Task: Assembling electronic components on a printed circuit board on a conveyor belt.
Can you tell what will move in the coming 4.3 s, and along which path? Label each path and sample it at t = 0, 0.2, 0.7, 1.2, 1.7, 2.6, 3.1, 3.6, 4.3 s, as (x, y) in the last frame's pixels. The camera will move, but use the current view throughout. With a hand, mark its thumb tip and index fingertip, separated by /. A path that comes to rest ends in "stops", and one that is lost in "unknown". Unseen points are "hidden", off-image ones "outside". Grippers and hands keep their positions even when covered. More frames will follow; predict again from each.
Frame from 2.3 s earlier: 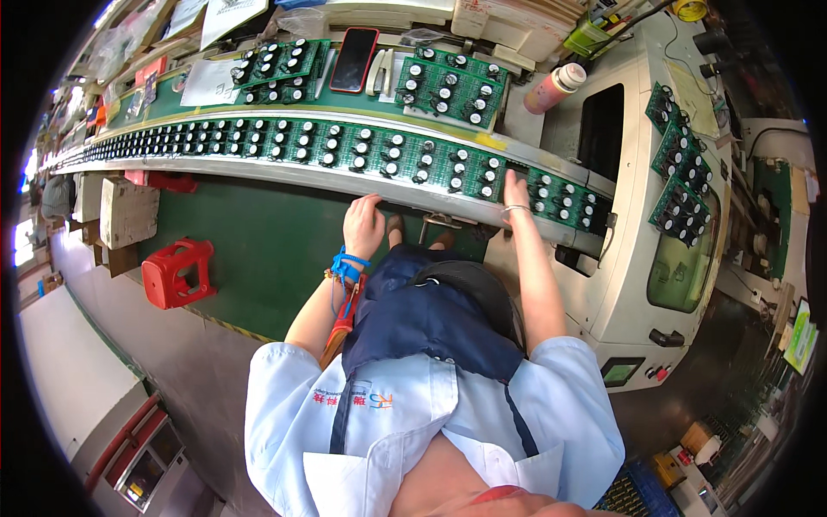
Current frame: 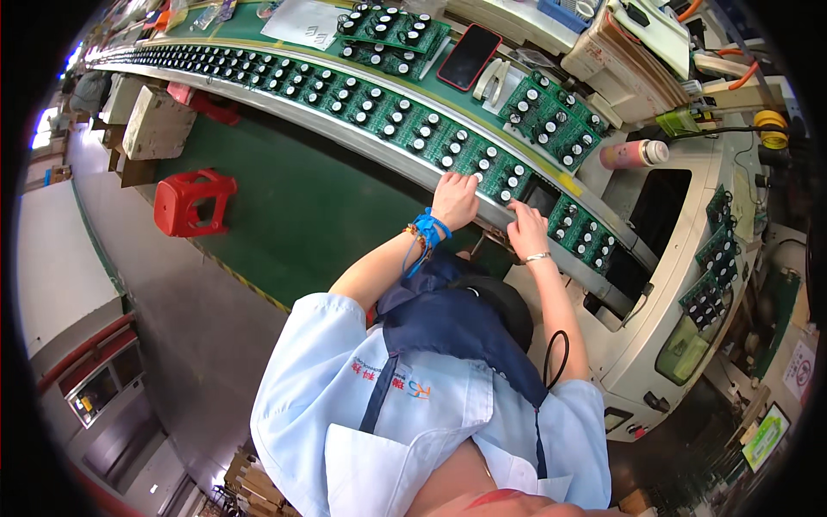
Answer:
green circuit board with capacitors: (485, 165) (497, 171) (509, 182) (517, 183) stops
green circuit board with capacitors: (404, 123) (404, 123) (404, 123) (429, 130) (443, 139) stops
left hand: (474, 196)/(474, 184) (487, 206)/(487, 194) (435, 179)/(435, 163) (419, 162)/(418, 148) (419, 163)/(417, 152) (402, 154)/(400, 144) (407, 155)/(407, 143) (409, 159)/(412, 147) (419, 153)/(418, 140)
right hand: (514, 223)/(512, 206) (520, 223)/(518, 208) (479, 204)/(477, 178) (478, 188)/(476, 170) (458, 171)/(453, 144) (449, 160)/(440, 141) (454, 149)/(447, 139) (448, 136)/(451, 123) (448, 133)/(450, 124)

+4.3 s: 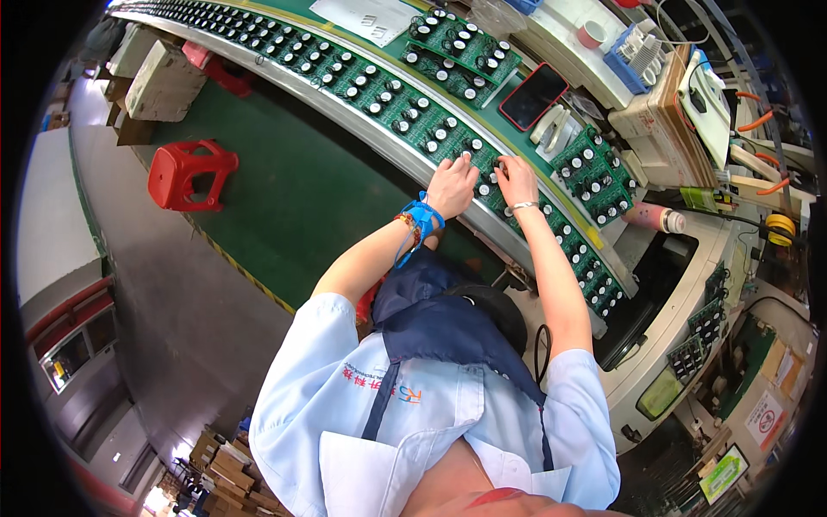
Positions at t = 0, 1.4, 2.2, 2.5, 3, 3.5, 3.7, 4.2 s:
left hand: (468, 185)/(471, 172) (448, 159)/(445, 149) (448, 139)/(446, 125) (423, 150)/(420, 141) (412, 140)/(409, 131) (405, 173)/(406, 159) (403, 171)/(402, 155) (399, 157)/(392, 137)
right hand: (498, 169)/(501, 160) (485, 200)/(481, 192) (548, 264)/(547, 248) (549, 267)/(546, 258) (544, 269)/(544, 254) (542, 301)/(542, 296) (545, 298)/(546, 296) (536, 276)/(540, 271)

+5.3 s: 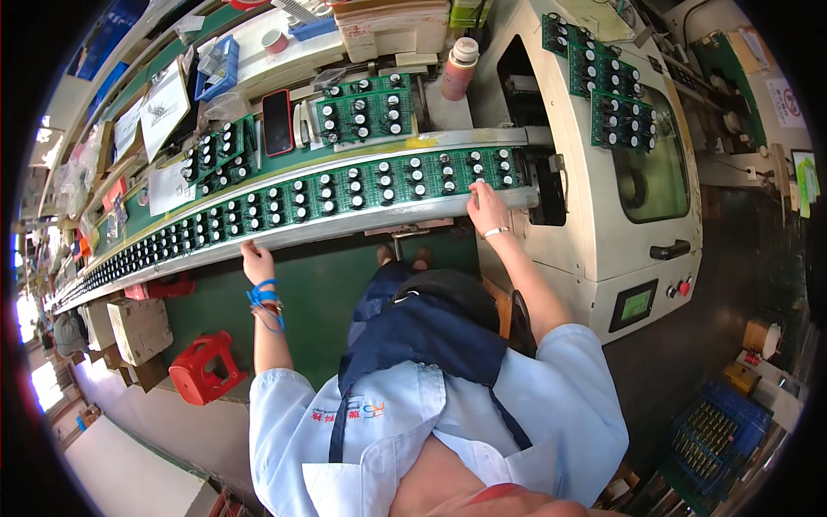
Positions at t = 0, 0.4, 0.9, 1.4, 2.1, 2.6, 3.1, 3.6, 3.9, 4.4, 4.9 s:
green circuit board with capacitors: (478, 169) (478, 169) (479, 170) (512, 163) (543, 159) hidden hidden hidden hidden hidden hidden
green circuit board with capacitors: (385, 182) (385, 182) (385, 182) (385, 182) (385, 182) (412, 180) (437, 174) (458, 169) stops
green circuit board with capacitors: (301, 199) (301, 199) (301, 199) (301, 199) (301, 199) (301, 199) (301, 199) (333, 193) (332, 190) (304, 235) (253, 277)
green circuit board with capacitors: (235, 217) (235, 217) (235, 217) (235, 217) (235, 217) (235, 217) (235, 217) (235, 217) (235, 217) (235, 217) (279, 203)
left hand: (261, 249)/(252, 241) (392, 230)/(395, 218) (441, 202)/(435, 186) (478, 186)/(468, 174) (459, 222)/(464, 212) (361, 255)/(364, 247) (357, 253)/(359, 246) (335, 276)/(337, 268) (305, 260)/(308, 254) (283, 252)/(284, 246) (222, 317)/(217, 307)
right hand: (472, 199)/(472, 190) (456, 198)/(462, 188) (465, 197)/(467, 190) (507, 218)/(504, 194) (484, 179)/(480, 167) (456, 174)/(459, 174) (473, 154)/(472, 148) (378, 187)/(382, 192) (390, 182)/(398, 186) (376, 207)/(375, 207) (322, 195)/(327, 193)

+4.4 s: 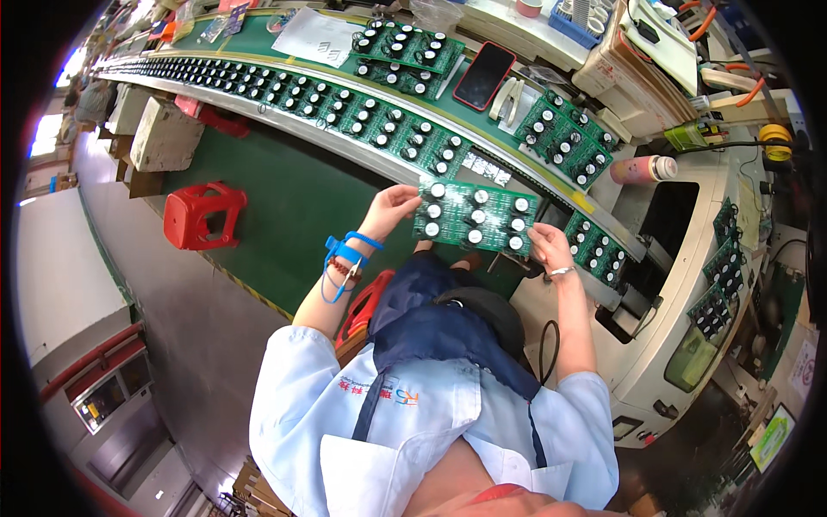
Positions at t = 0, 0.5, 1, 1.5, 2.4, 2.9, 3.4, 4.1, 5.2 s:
green circuit board with capacitors: (476, 217) (358, 188) (330, 179) (447, 142) outside outside (658, 486) (741, 375) (755, 302)
green circuit board with capacitors: (420, 142) (432, 143) (437, 150) (540, 356) outside outside (621, 508) (739, 404) (761, 361)
left hand: (419, 201)/(421, 194) (300, 211)/(300, 196) (269, 202)/(271, 185) (338, 125)/(353, 104) (556, 479)/(558, 479) (580, 489)/(581, 488) (648, 447)/(649, 446) (718, 340)/(720, 335) (738, 277)/(737, 271)
right hand: (529, 232)/(525, 229) (474, 170)/(474, 170) (480, 177)/(479, 179) (521, 368)/(522, 359) (442, 516)/(446, 515) outside (592, 512)/(592, 509) (717, 405)/(716, 406) (738, 377)/(739, 373)

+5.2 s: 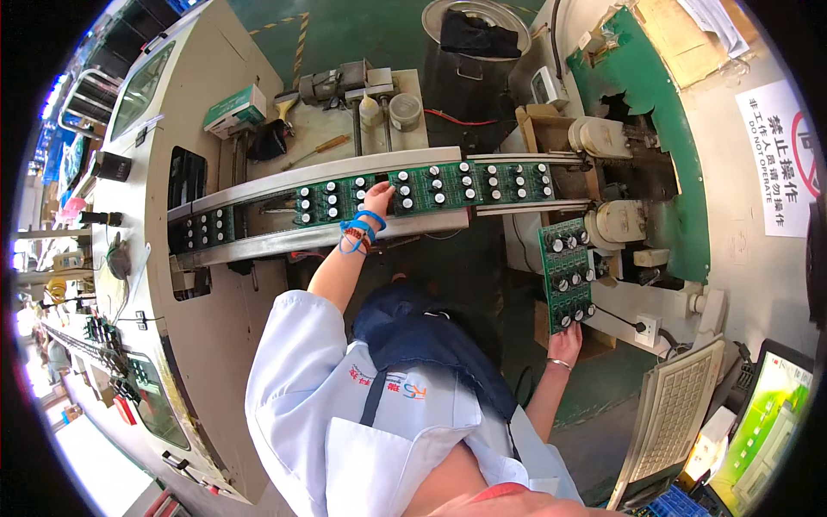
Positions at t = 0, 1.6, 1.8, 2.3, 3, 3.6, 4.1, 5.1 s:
green circuit board with capacitors: (433, 187) (491, 182) (499, 181) stops
green circuit board with capacitors: (567, 274) (562, 293) (561, 297) (546, 275) (525, 261) (361, 221) (335, 204) (340, 199)
green circuit board with capacitors: (333, 200) (333, 200) (333, 200) (333, 200) (394, 191) (425, 186) stops
left hand: (394, 186)/(391, 180) (452, 181)/(446, 178) (462, 179)/(459, 176) (428, 191)/(432, 187) (356, 206)/(351, 194) (300, 212)/(320, 213) (298, 202)/(304, 213) (325, 401)/(325, 396)
right hand: (571, 324)/(574, 311) (565, 345)/(571, 332) (564, 347)/(568, 334) (561, 323)/(563, 307) (549, 306)/(549, 290) (417, 223)/(423, 228) (381, 200)/(388, 205) (405, 254)/(407, 251)

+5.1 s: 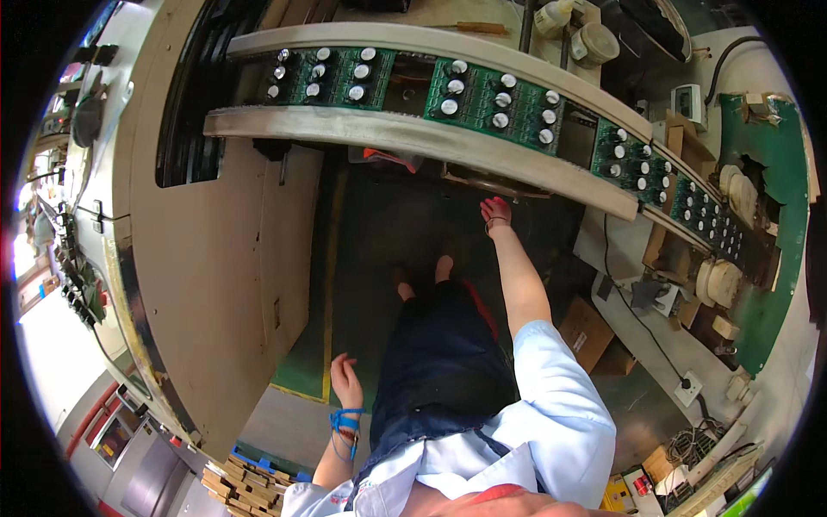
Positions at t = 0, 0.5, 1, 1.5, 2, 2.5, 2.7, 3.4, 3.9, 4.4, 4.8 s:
green circuit board with capacitors: hidden hidden hidden hidden hidden hidden hidden (109, 287) (109, 287) (134, 257) hidden
left hand: (345, 362)/(345, 354) (339, 373)/(340, 368) (348, 374)/(349, 369) (352, 374)/(354, 369) (358, 374)/(358, 369) (409, 441)/(410, 439) (425, 446)/(429, 446) (204, 407)/(204, 404) (121, 287)/(123, 280) (136, 238)/(142, 231) (131, 269)/(131, 262)
right hand: (488, 198)/(489, 195) (501, 175)/(512, 174) (497, 151)/(504, 147) (509, 155)/(508, 152) (474, 182)/(470, 182) (280, 303)/(283, 299) (227, 276)/(241, 258) (221, 347)/(220, 319) (288, 398)/(316, 385) (280, 460)/(277, 458) (257, 419)/(256, 416)

